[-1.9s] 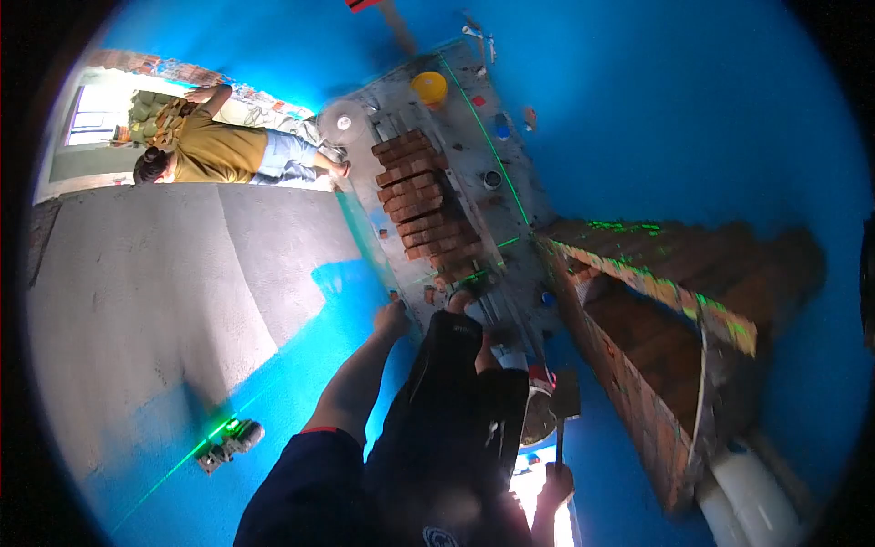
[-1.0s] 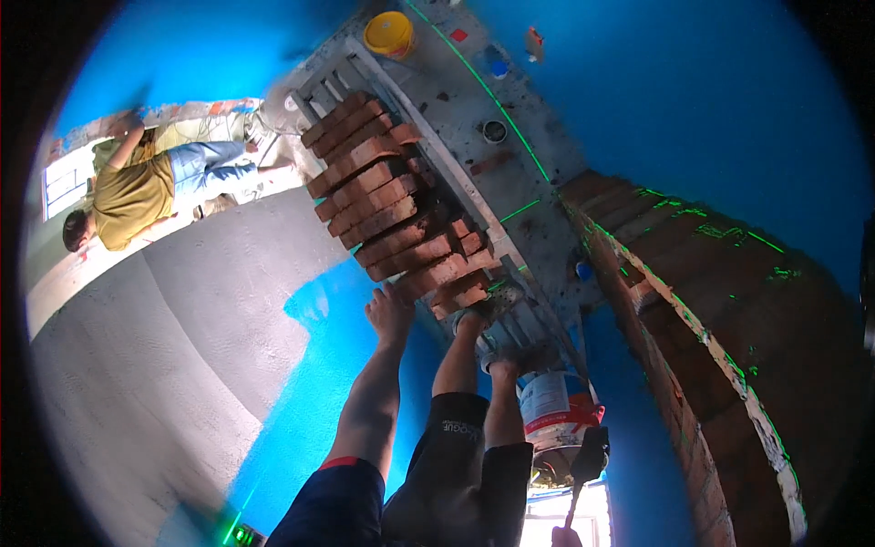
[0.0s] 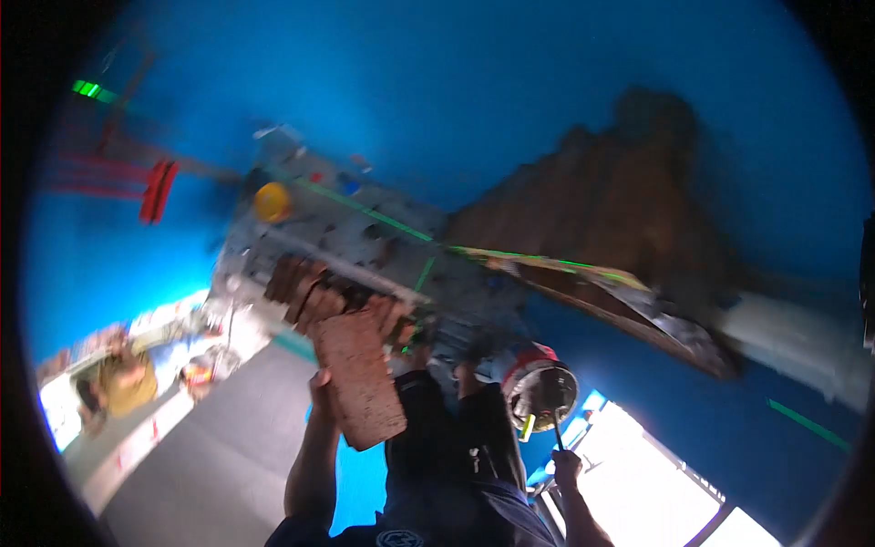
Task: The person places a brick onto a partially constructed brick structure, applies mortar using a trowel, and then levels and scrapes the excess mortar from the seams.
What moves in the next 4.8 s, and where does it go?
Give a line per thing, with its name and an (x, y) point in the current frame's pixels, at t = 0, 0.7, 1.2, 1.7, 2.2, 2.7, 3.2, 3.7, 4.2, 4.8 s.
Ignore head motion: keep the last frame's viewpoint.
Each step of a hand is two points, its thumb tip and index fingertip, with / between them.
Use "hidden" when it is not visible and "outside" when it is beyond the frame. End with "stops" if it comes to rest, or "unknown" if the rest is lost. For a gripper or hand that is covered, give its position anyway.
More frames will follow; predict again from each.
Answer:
red clay brick: (360, 379) (395, 353) (417, 369) (458, 370) (529, 370) (575, 413) (581, 422) (578, 405) (554, 396) (541, 407)
long steel bricklaying trowel: (555, 414) (537, 432) (532, 394) (532, 391) (542, 451) (541, 464) (561, 460) (556, 466) (570, 476) (567, 485)
left hand: (322, 371)/(365, 349) (401, 353)/(396, 337) (434, 357)/(427, 354) (482, 362)/(468, 358) (536, 362)/(548, 368) (594, 410)/(604, 419) (595, 423)/(608, 433) (602, 410)/(606, 419) (574, 390)/(577, 401) (573, 415)/(561, 418)
right hand: (552, 451)/(554, 459) (527, 458)/(523, 473) (529, 410)/(517, 418) (535, 413)/(524, 424) (521, 483)/(512, 479) (511, 488)/(526, 489) (529, 480)/(541, 478) (520, 492)/(533, 492) (539, 509)/(552, 508) (554, 525)/(564, 524)

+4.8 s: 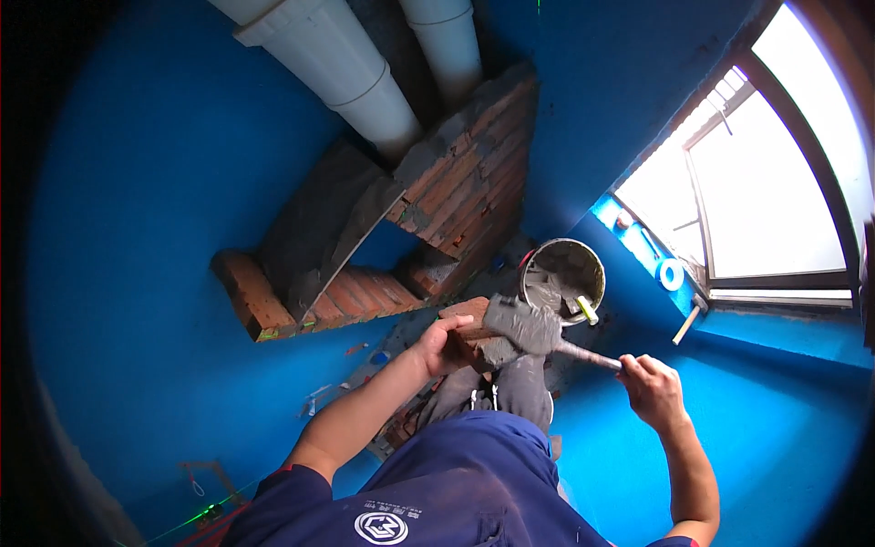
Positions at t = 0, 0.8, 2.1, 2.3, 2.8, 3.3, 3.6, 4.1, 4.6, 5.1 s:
red clay brick: (479, 332) (322, 236) (311, 259) stops
long steel bricklaying trowel: (561, 345) (576, 334) (562, 327) (554, 322) (524, 319) (447, 272) (428, 247) (412, 247) (409, 255) (416, 232)
left hand: (469, 318)/(488, 321) (316, 257)/(316, 215) (311, 276)/(305, 241) (310, 277)/(304, 242) (310, 281)/(302, 243) (302, 288)/(293, 263) (293, 290)/(287, 264) (294, 289)/(291, 262) (296, 289)/(292, 261) (293, 290)/(280, 253)
right hand: (622, 376)/(625, 365) (583, 393)/(579, 398) (567, 386)/(561, 387) (562, 385)/(555, 384) (539, 384)/(534, 382) (480, 348)/(485, 360) (465, 299)/(455, 311) (453, 288)/(446, 301) (453, 296)/(452, 312) (459, 309)/(465, 300)

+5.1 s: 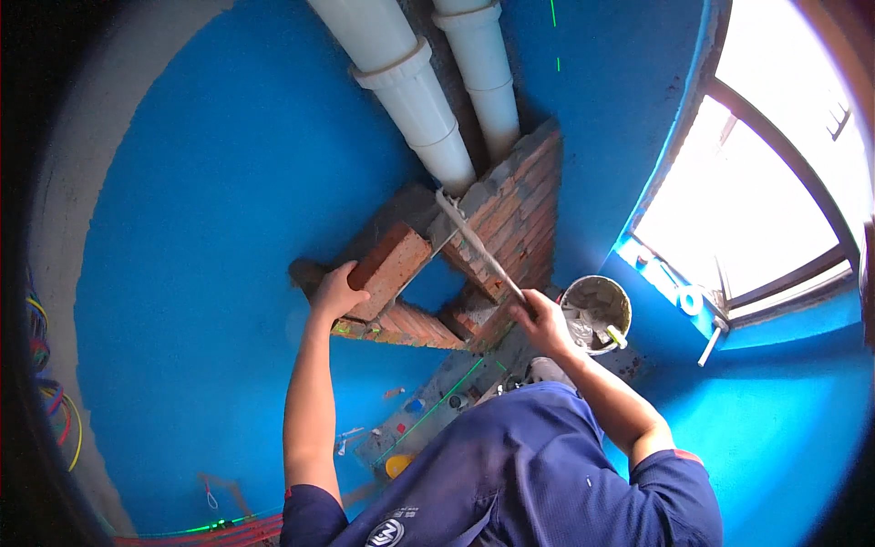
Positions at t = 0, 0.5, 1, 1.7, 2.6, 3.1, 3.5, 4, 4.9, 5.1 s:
long steel bricklaying trowel: (479, 246) (476, 297) (458, 262) (474, 241) (463, 256) (468, 251) (461, 254) (459, 254) (427, 277) (418, 275)
left hand: (366, 295)/(358, 264) (364, 289)/(344, 255) (308, 323)/(303, 325) (365, 325)/(335, 291) (366, 317)/(342, 300) (380, 300)/(367, 266) (378, 300)/(365, 267) (377, 298)/(365, 266) (341, 314)/(327, 325) (343, 313)/(336, 319)
right hand: (512, 308)/(517, 303) (510, 337)/(516, 340) (492, 300)/(504, 312) (508, 273)/(521, 301) (474, 263)/(480, 285) (478, 260)/(486, 283) (472, 266)/(478, 290) (470, 267)/(477, 290) (486, 297)/(483, 297) (478, 304)/(466, 296)

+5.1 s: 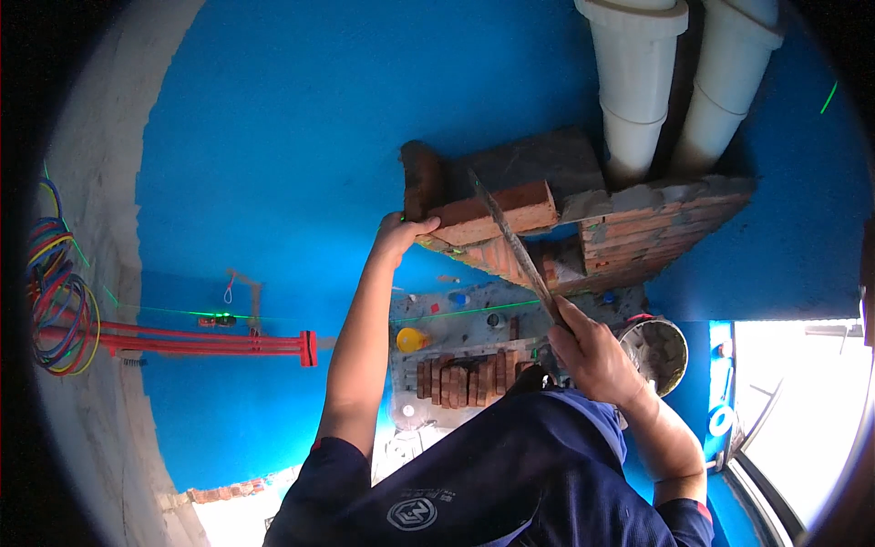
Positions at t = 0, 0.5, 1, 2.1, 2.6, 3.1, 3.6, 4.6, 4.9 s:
long steel bricklaying trowel: (524, 257) (515, 261) (520, 281) (511, 267) (543, 259) (595, 249) (639, 258) (626, 251) (594, 248)
left hand: (434, 219)/(426, 216) (437, 221)/(424, 217) (426, 213)/(415, 221) (445, 431)/(450, 442) (457, 406)/(462, 414) (466, 404)/(469, 415) (453, 330)/(445, 326) (466, 240)/(459, 199) (462, 251)/(451, 210)
right hand: (557, 333)/(554, 310) (546, 324)/(546, 315) (569, 335)/(568, 324) (549, 269)/(550, 261) (585, 260)/(583, 249) (637, 252)/(635, 243) (677, 270)/(678, 263) (600, 286)/(605, 305) (567, 271)/(568, 284)

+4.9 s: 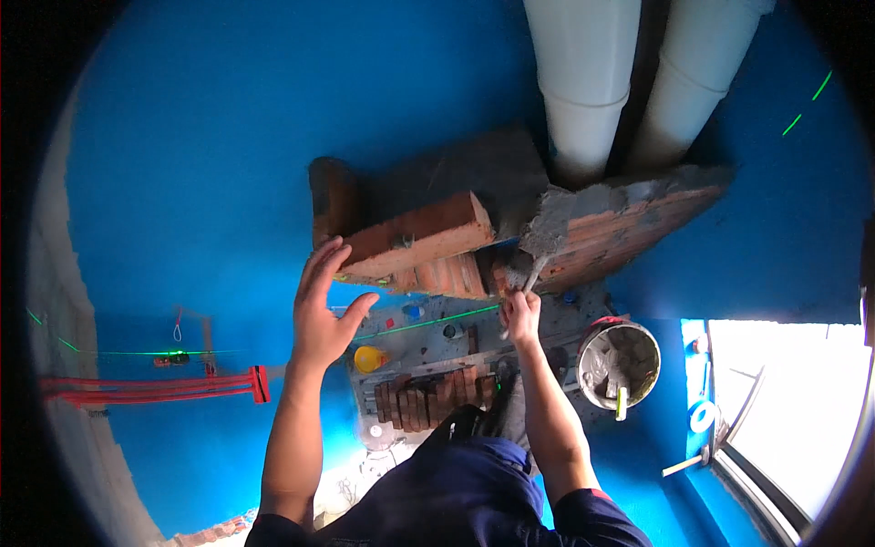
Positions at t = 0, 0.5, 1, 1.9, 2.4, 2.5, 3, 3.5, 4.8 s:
long steel bricklaying trowel: (539, 261) (584, 334) (595, 322) (453, 258) (406, 256) (401, 254) (404, 257) (495, 318) (554, 295)
left hand: (370, 296)/(348, 249) (310, 256)/(300, 232) (363, 254)/(360, 224) (392, 259)/(397, 213) (392, 258)/(395, 217) (391, 257)/(394, 217) (393, 255)/(397, 213) (389, 257)/(393, 212) (386, 254)/(383, 210)
right hand: (510, 291)/(512, 305) (560, 371)/(559, 382) (582, 389)/(578, 409) (467, 349)/(467, 323) (421, 339)/(428, 309) (413, 332)/(423, 304) (412, 331)/(424, 313) (481, 406)/(491, 394) (578, 359)/(547, 388)

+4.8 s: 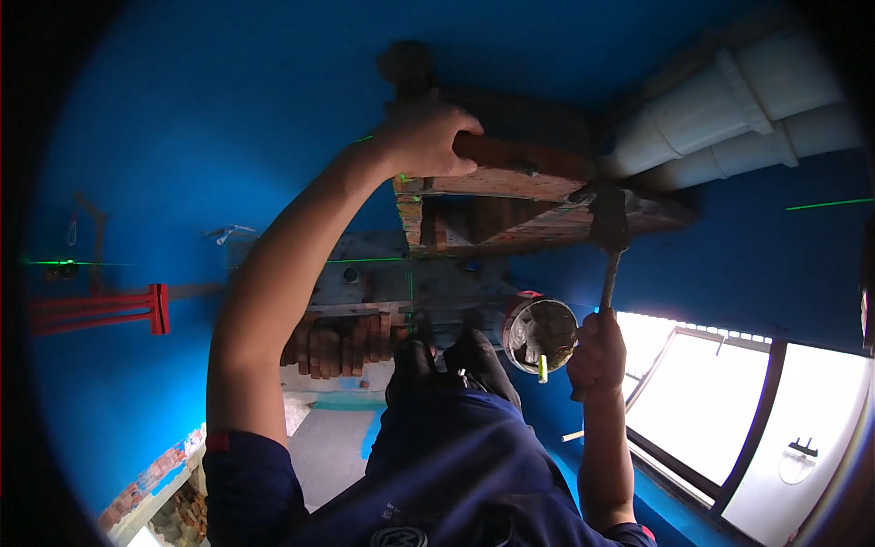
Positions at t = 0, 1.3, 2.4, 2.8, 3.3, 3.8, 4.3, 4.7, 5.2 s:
long steel bricklaying trowel: (612, 260) (633, 268) (598, 269) (604, 269) (579, 271) (568, 276) (546, 272) (491, 271) (436, 289)
left hand: (469, 171)/(475, 127) (500, 165)/(495, 114) (427, 327)/(422, 319) (464, 151)/(460, 128) (471, 171)/(474, 136) (468, 170)/(472, 137) (471, 172)/(473, 138) (472, 172)/(478, 138) (424, 114)/(394, 107)
right hand: (614, 311)/(597, 330) (627, 328)/(610, 352) (582, 337)/(581, 343) (596, 321)/(577, 341) (573, 323)/(556, 345) (561, 329)/(548, 353) (529, 316)/(521, 333) (470, 325)/(464, 341) (469, 358)/(475, 346)

